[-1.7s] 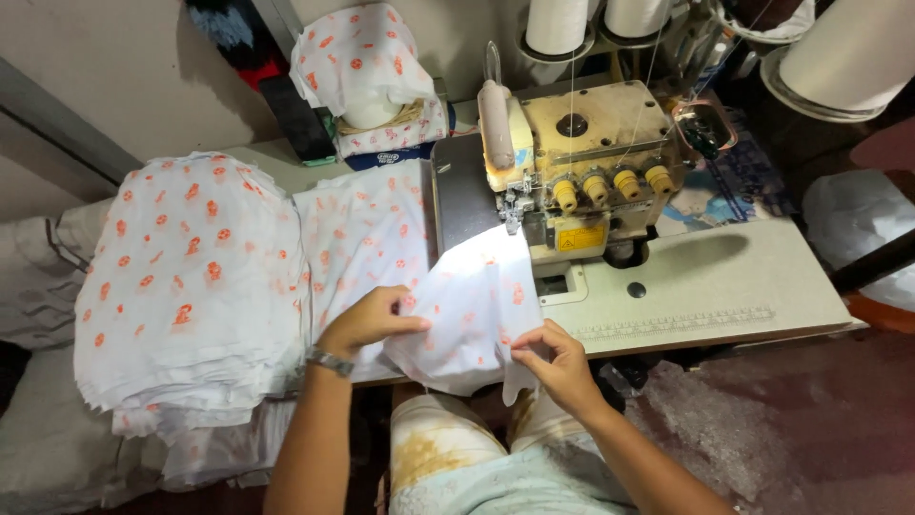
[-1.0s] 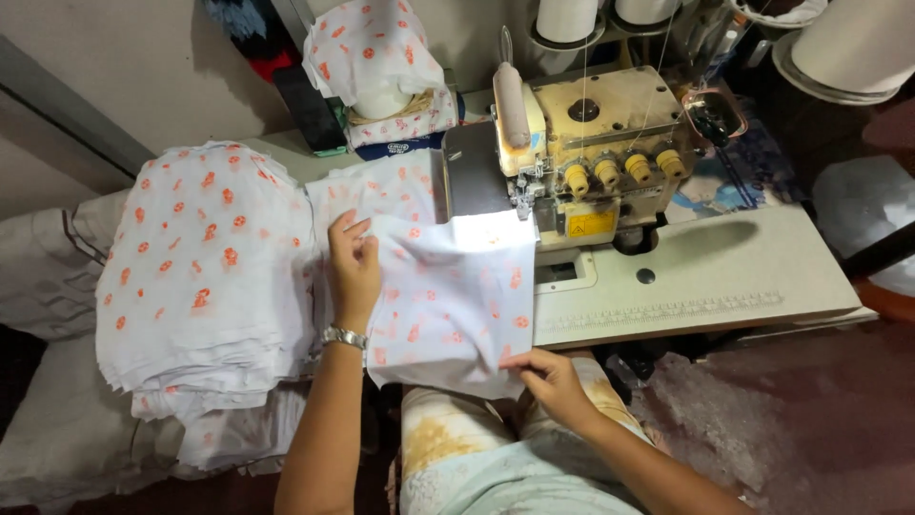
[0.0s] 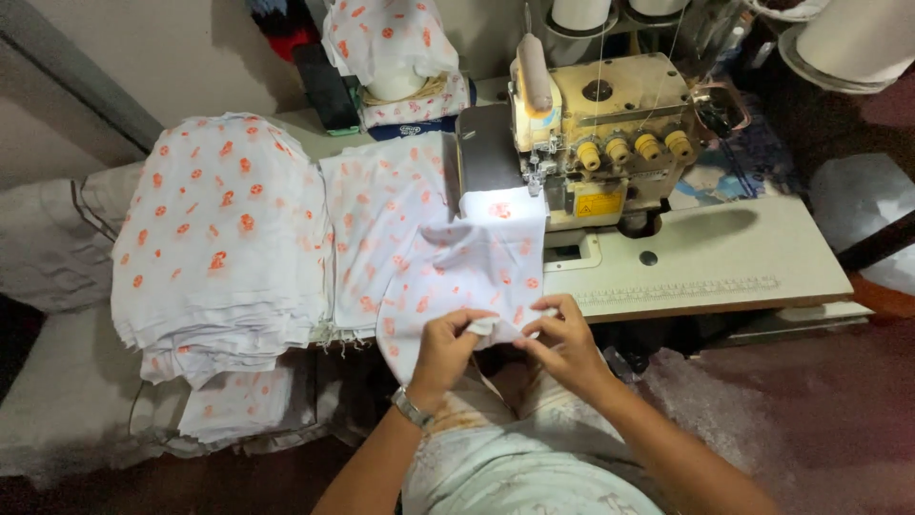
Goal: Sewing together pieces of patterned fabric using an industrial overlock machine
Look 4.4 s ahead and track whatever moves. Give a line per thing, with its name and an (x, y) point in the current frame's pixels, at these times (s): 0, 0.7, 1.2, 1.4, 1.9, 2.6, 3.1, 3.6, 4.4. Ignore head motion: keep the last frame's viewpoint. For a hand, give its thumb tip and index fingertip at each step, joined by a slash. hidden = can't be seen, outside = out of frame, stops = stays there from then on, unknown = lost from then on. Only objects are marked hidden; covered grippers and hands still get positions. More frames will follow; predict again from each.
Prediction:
white fabric piece with orange print: (469, 279) (467, 267) (470, 263) (467, 263) (468, 263) (465, 268) (474, 290) (478, 292) (482, 292)
left hand: (487, 323)/(494, 317) (480, 294)/(479, 291) (453, 288)/(455, 285) (459, 287)/(458, 280) (458, 290)/(464, 284) (467, 305)/(466, 304) (544, 406)/(525, 417) (541, 413)/(529, 417) (545, 413)/(538, 416)
right hand: (517, 342)/(523, 334) (475, 310)/(484, 285) (475, 305)/(476, 307) (473, 297)/(473, 298) (469, 289)/(474, 288) (499, 297)/(504, 276) (534, 282)/(545, 269) (539, 303)/(552, 287) (549, 319)/(551, 321)

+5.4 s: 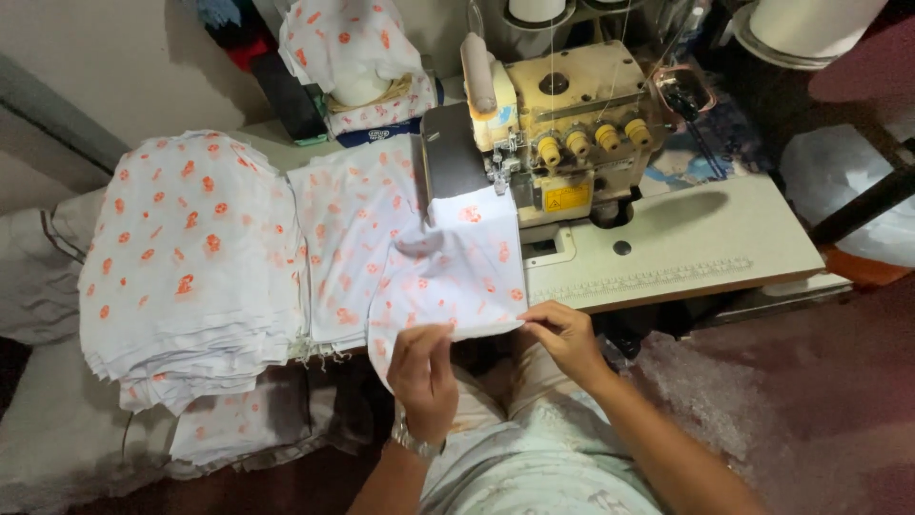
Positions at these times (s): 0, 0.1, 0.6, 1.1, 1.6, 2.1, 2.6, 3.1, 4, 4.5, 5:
white fabric piece with orange print: (453, 275) (458, 270) (466, 261) (456, 286) (454, 292) (461, 269) (472, 263) (474, 257) (474, 256) (476, 255) (478, 246)
left hand: (443, 337)/(447, 326) (446, 283)/(453, 283) (455, 209)/(456, 210) (509, 395)/(504, 396) (492, 382)/(488, 387) (445, 283)/(452, 286) (461, 217)/(459, 221) (470, 216)/(468, 214) (470, 213)/(468, 209) (471, 209)/(470, 204) (470, 198)/(470, 195)

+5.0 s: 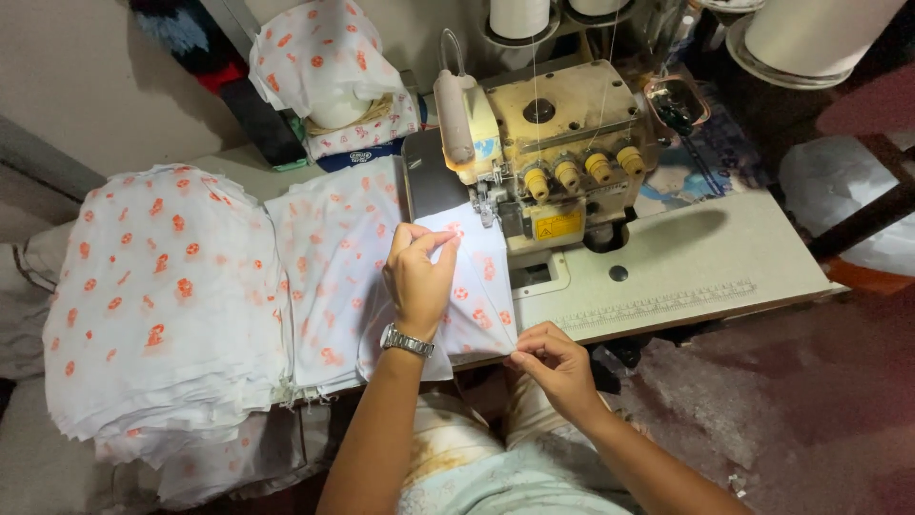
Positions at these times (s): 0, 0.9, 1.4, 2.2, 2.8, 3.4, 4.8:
white fabric piece with orange print: (463, 290) (466, 277) (460, 263) (448, 245) (444, 233) (437, 227) (425, 231)
left hand: (453, 240)/(452, 236) (454, 232)/(448, 227) (445, 240)/(441, 230) (441, 235)/(434, 210) (437, 222)/(427, 196) (430, 210)/(418, 187) (406, 190)/(400, 188)
right hand: (515, 357)/(513, 354) (502, 323)/(505, 318) (498, 306)/(500, 303) (497, 275)/(502, 269) (496, 253)/(498, 246) (501, 241)/(495, 229) (543, 340)/(525, 351)

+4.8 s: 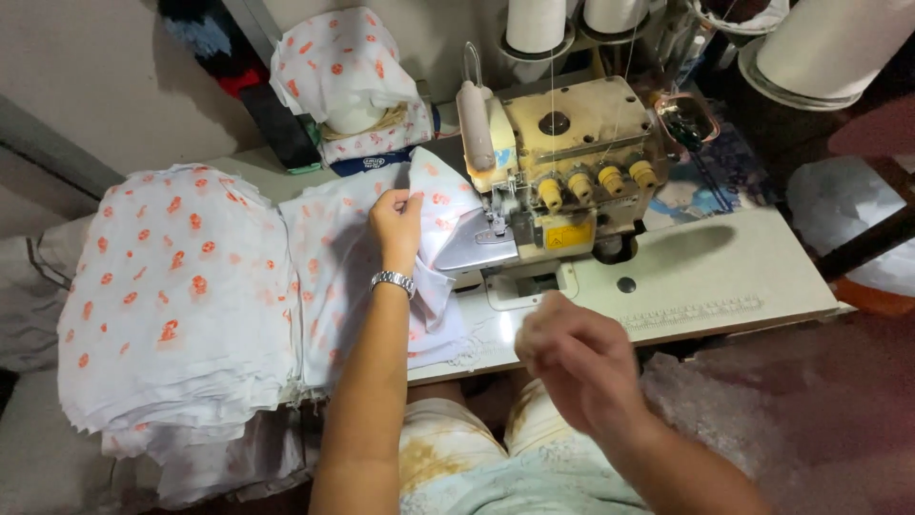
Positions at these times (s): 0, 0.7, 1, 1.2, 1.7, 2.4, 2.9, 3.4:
white fabric piece with orange print: (433, 236) (443, 297) (502, 309) (504, 305) (505, 312) (467, 400) (284, 448) (176, 197)
left hand: (416, 195)/(410, 193) (418, 294)/(417, 284) (486, 332)/(474, 315) (483, 330)/(476, 321) (487, 309)/(494, 309) (380, 445)/(372, 437) (139, 356)/(116, 386) (93, 221)/(79, 200)
right hand: (553, 343)/(535, 353) (479, 291)/(474, 258) (525, 256)/(525, 261) (528, 249)/(525, 245) (513, 314)/(503, 260) (552, 385)/(545, 381) (371, 287)/(376, 279) (313, 155)/(307, 154)

